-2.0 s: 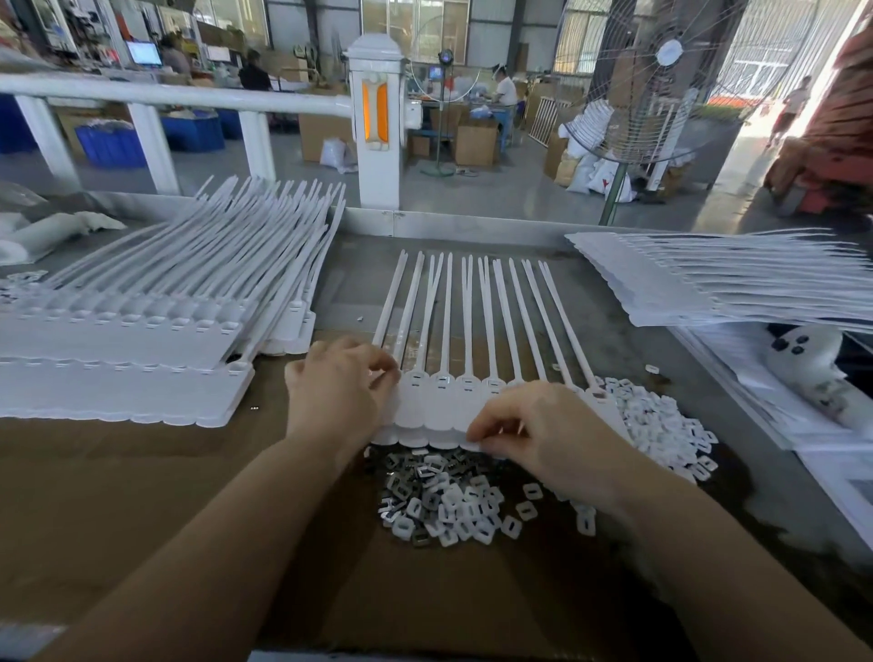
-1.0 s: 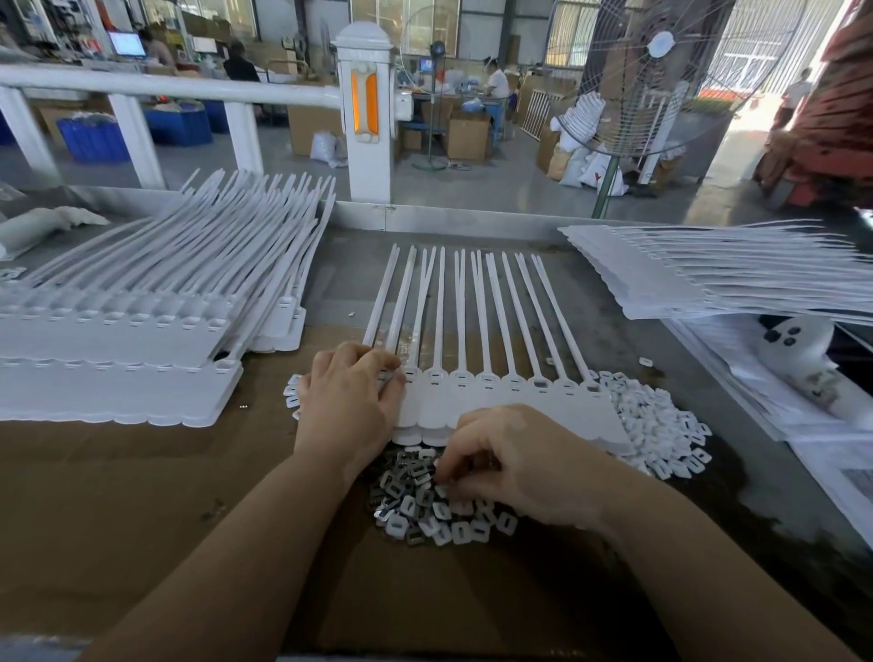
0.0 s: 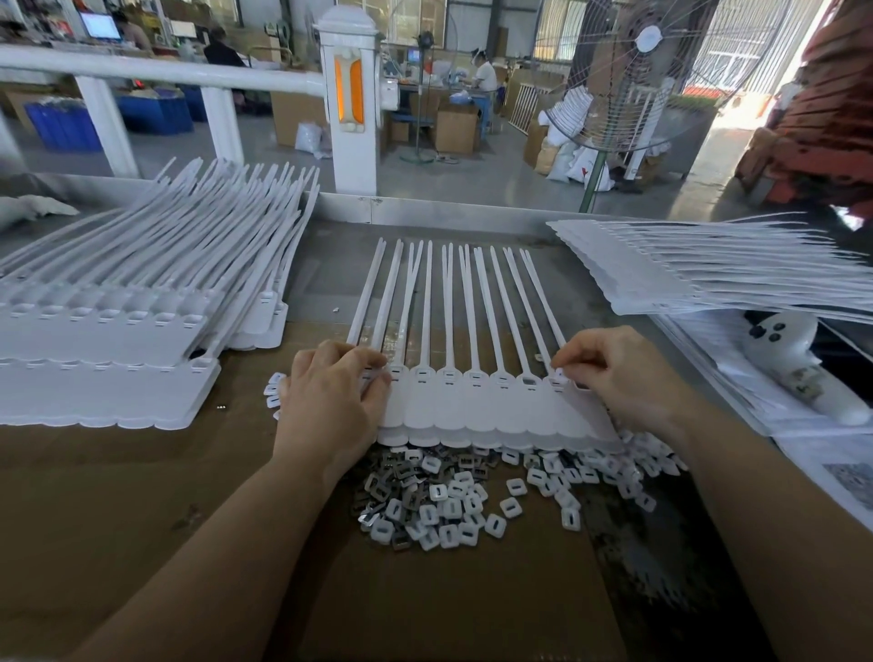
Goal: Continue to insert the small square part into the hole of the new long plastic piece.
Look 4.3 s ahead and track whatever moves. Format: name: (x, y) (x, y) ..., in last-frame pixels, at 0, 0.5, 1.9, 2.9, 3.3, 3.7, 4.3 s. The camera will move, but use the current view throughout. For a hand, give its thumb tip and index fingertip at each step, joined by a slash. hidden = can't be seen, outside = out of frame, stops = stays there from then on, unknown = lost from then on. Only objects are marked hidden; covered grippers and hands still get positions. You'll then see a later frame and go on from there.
strip of white plastic seal ties: (462, 389) (463, 389) (463, 389) (443, 388) (443, 388) (461, 389) (461, 391)
small white square insert: (557, 371) (532, 375) (528, 377) hidden hidden hidden hidden
left hand: (385, 366)/(382, 351) (383, 366)/(381, 351) (387, 369)/(380, 351) (328, 349)/(332, 356) (278, 367)/(275, 369) (385, 365)/(383, 371) (389, 373)/(387, 379)
right hand: (561, 365)/(548, 368) (535, 365)/(525, 365) (539, 370)/(521, 372) (441, 361)/(432, 355) (486, 396)/(474, 395) (471, 450)/(454, 448) (500, 449)/(484, 449)

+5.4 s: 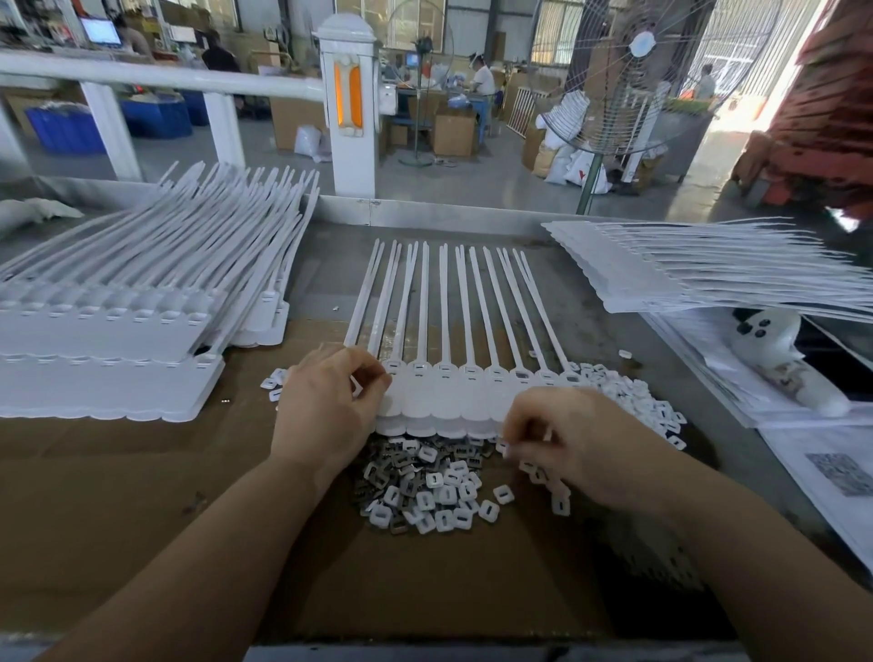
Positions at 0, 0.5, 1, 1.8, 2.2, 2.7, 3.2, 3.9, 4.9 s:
small white square insert: (502, 448) (546, 364) (519, 372) stops
left hand: (389, 370)/(389, 373) (378, 368)/(369, 355) stops
right hand: (501, 446)/(506, 446) (548, 355)/(541, 353) (537, 364)/(524, 370) (544, 377)/(517, 366) (532, 361)/(526, 365) (530, 367)/(527, 370) (527, 368)/(527, 374) (531, 368)/(533, 377) (534, 363)/(521, 365)

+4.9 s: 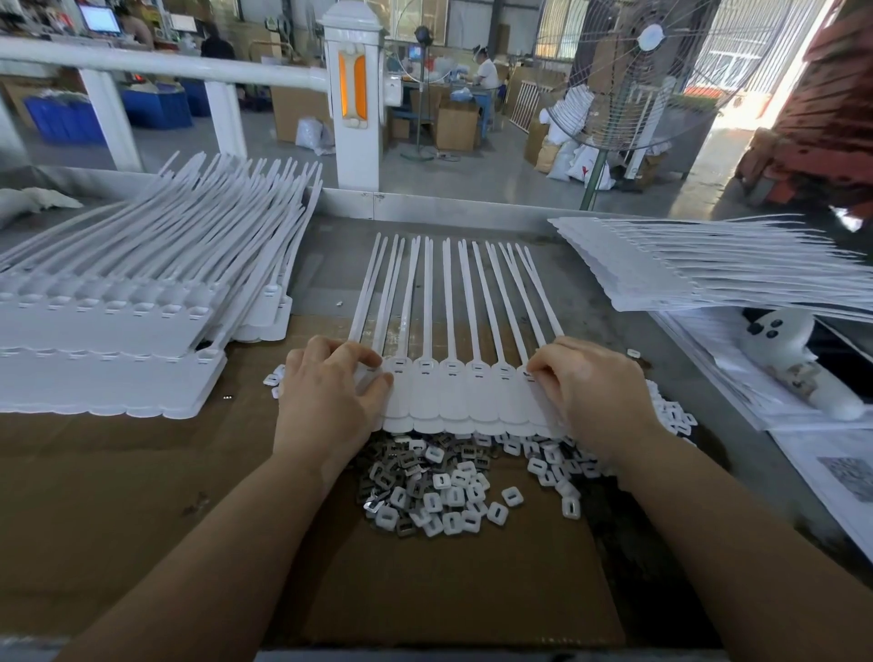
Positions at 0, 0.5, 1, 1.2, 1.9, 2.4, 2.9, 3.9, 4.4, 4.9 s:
small white square insert: (527, 370) (530, 368) (531, 365) (536, 360) (541, 353) (534, 365) (531, 364) stops
right hand: (542, 362)/(529, 364) (549, 364)/(532, 363) (542, 356)/(532, 362) (545, 353)/(540, 360) (553, 358)/(540, 357) (538, 362)/(535, 364) (537, 357)/(531, 357) (550, 366)/(528, 366) (551, 401)/(530, 392) (517, 456)/(513, 447)

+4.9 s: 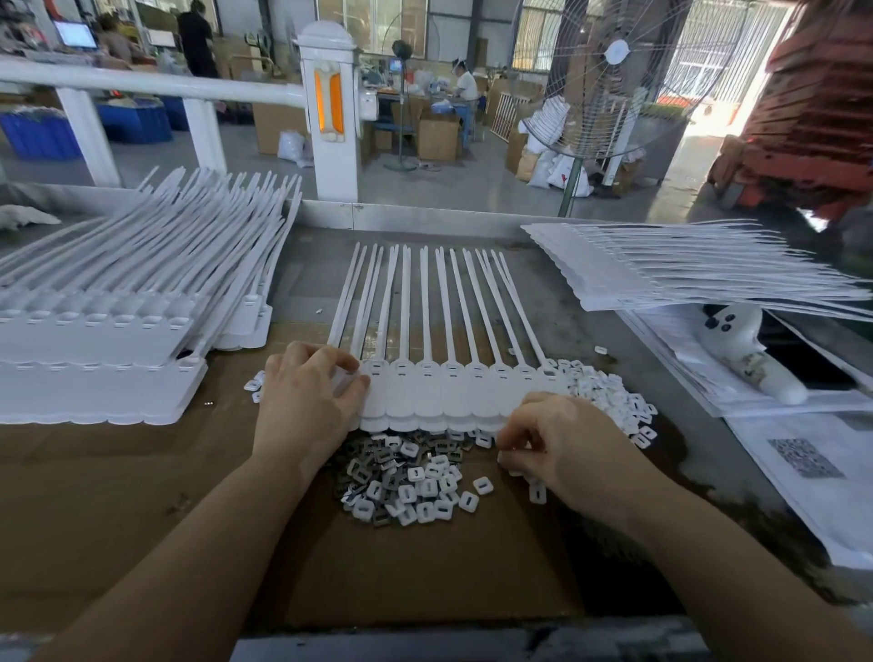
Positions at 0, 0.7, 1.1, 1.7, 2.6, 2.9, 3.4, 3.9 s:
small white square insert: (503, 455) (548, 363) (549, 368) (547, 369) (546, 370) (544, 370) (546, 371) hidden
right hand: (486, 450)/(483, 441) (548, 360)/(544, 360) (546, 363)/(545, 364) (554, 366)/(545, 362) (556, 364)/(544, 368) (561, 365)/(543, 365) (579, 378)/(546, 364) (531, 369)/(503, 362)

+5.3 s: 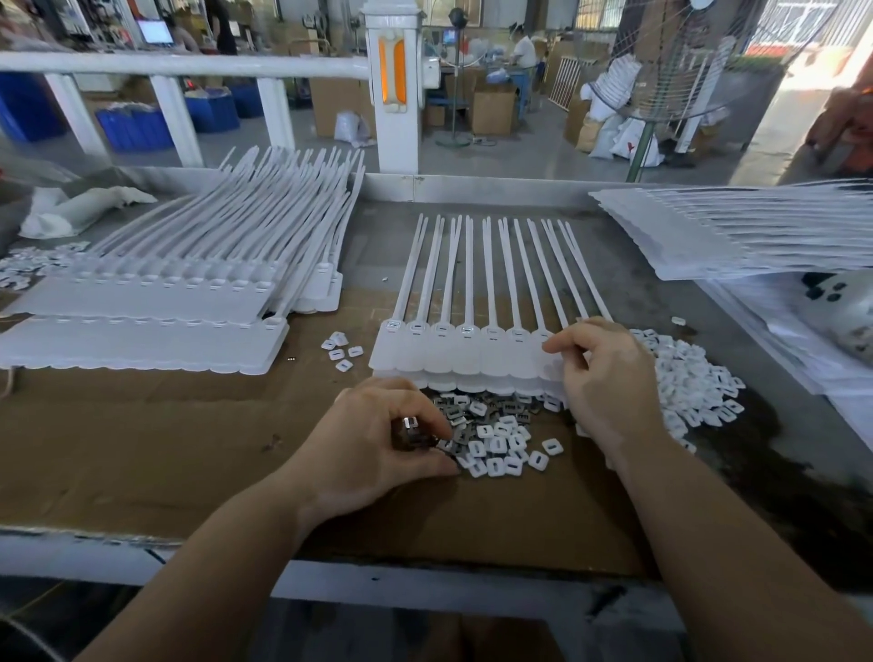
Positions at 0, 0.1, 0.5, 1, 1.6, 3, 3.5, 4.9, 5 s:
left hand: (467, 466)/(460, 440) (465, 451)/(463, 430) (466, 421)/(472, 413) (494, 464)/(501, 447) (484, 434)/(497, 424) (521, 410)/(524, 401) (467, 354)/(466, 360) (530, 436)/(531, 420) (531, 434)/(532, 419)

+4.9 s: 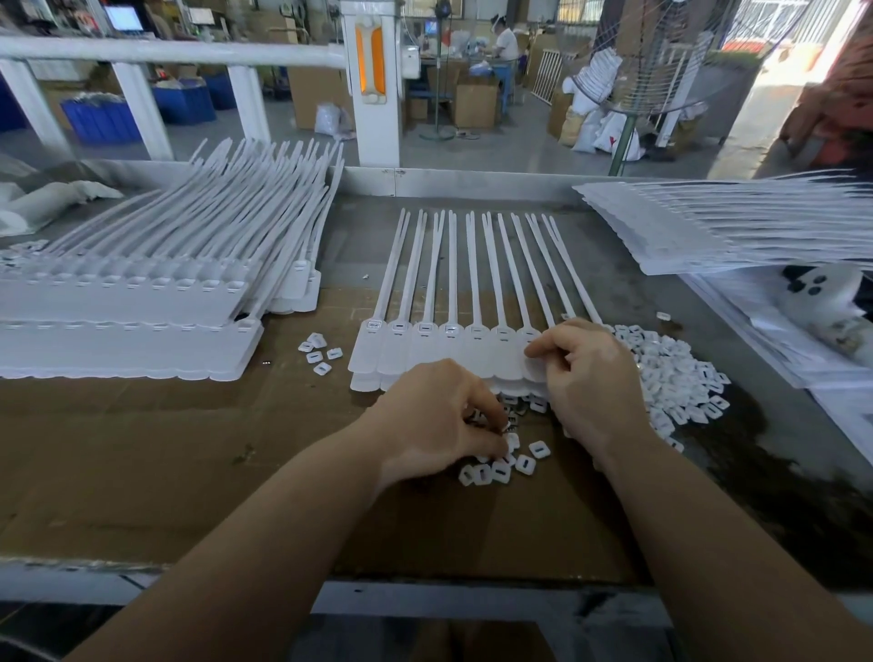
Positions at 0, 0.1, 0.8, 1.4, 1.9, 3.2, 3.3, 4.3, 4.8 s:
small white square insert: (509, 440) (506, 437) (487, 375) (483, 369) (324, 337) hidden hidden hidden hidden
small white square insert: hidden hidden hidden hidden (405, 440) (405, 440) (407, 437) (430, 382) (431, 376)
left hand: (517, 439)/(517, 422) (517, 437)/(518, 421) (482, 373)/(487, 377) (473, 371)/(476, 372) (318, 332)/(328, 336) (415, 427)/(407, 421) (423, 439)/(410, 431) (431, 372)/(437, 370) (423, 370)/(444, 367)

